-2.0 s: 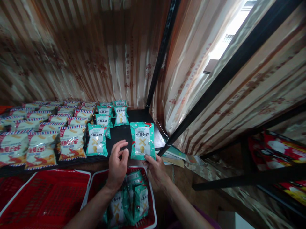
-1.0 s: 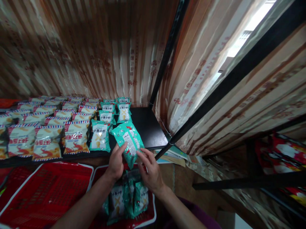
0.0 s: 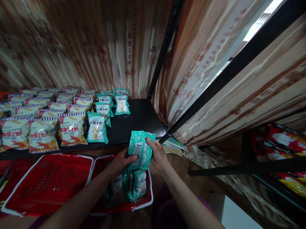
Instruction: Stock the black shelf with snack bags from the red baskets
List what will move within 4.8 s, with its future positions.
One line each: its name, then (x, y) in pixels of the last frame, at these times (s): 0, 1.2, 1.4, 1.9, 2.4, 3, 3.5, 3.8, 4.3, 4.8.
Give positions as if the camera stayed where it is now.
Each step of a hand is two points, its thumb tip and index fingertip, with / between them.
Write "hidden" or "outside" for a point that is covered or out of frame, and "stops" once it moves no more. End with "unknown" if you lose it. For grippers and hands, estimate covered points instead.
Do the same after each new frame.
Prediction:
teal and white snack bag: (140, 150) (130, 135) (131, 136) (130, 134) (130, 133) (143, 133) (133, 123) (129, 109) (123, 108) (123, 109)
left hand: (138, 156)/(139, 147) (130, 140)/(131, 136) (129, 140)/(130, 135) (127, 137)/(129, 132) (126, 134)/(128, 132) (137, 142)/(141, 133) (127, 139)/(127, 128) (124, 132)/(123, 121) (122, 128)/(119, 118) (123, 129)/(122, 121)
right hand: (147, 139)/(145, 140) (140, 148)/(138, 146) (140, 148)/(139, 147) (141, 147)/(138, 143) (142, 144)/(145, 132) (141, 146)/(145, 132) (135, 131)/(137, 126) (132, 113)/(131, 111) (127, 113)/(128, 111) (128, 113)/(129, 112)

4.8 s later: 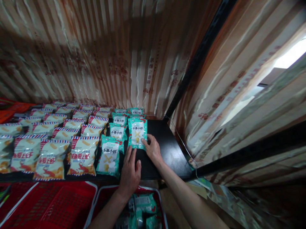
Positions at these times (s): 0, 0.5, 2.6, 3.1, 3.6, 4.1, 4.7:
teal and white snack bag: (122, 224) (122, 224) (122, 224) (128, 226) (147, 175) (146, 162) (142, 165)
right hand: (143, 140)/(144, 137) (144, 142)/(146, 136) (138, 210)/(135, 210) (152, 210)/(148, 206) (167, 208)/(156, 187) (158, 188)/(152, 174) (161, 193)/(162, 188)

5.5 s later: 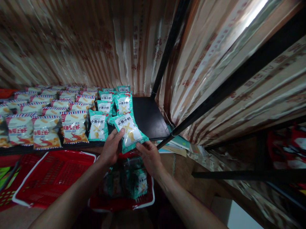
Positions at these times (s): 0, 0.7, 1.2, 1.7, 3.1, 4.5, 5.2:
teal and white snack bag: (127, 131) (127, 131) (131, 132) (131, 133) (123, 134) (139, 139) (136, 140)
left hand: (125, 128)/(127, 127) (125, 129)/(126, 126) (128, 131)/(126, 126) (128, 132)/(130, 125) (125, 133)/(124, 126) (132, 147)/(132, 139) (130, 150)/(130, 141)
right hand: (137, 144)/(137, 141) (137, 145)/(138, 140) (139, 148)/(142, 134) (143, 151)/(135, 141) (136, 146)/(137, 140) (146, 137)/(141, 131) (146, 135)/(141, 137)

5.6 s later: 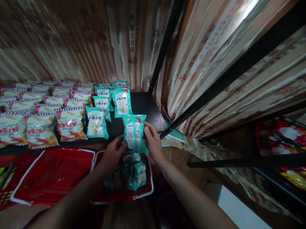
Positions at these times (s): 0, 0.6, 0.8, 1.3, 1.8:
teal and white snack bag: (134, 133) (128, 126) (127, 125) (131, 126) (132, 127)
left hand: (130, 143)/(129, 135) (124, 136)/(124, 131) (125, 137)/(123, 131) (129, 141)/(125, 131) (129, 145)/(133, 134)
right hand: (146, 128)/(143, 123) (136, 137)/(142, 123) (138, 136)/(143, 122) (139, 139)/(139, 124) (135, 144)/(136, 124)

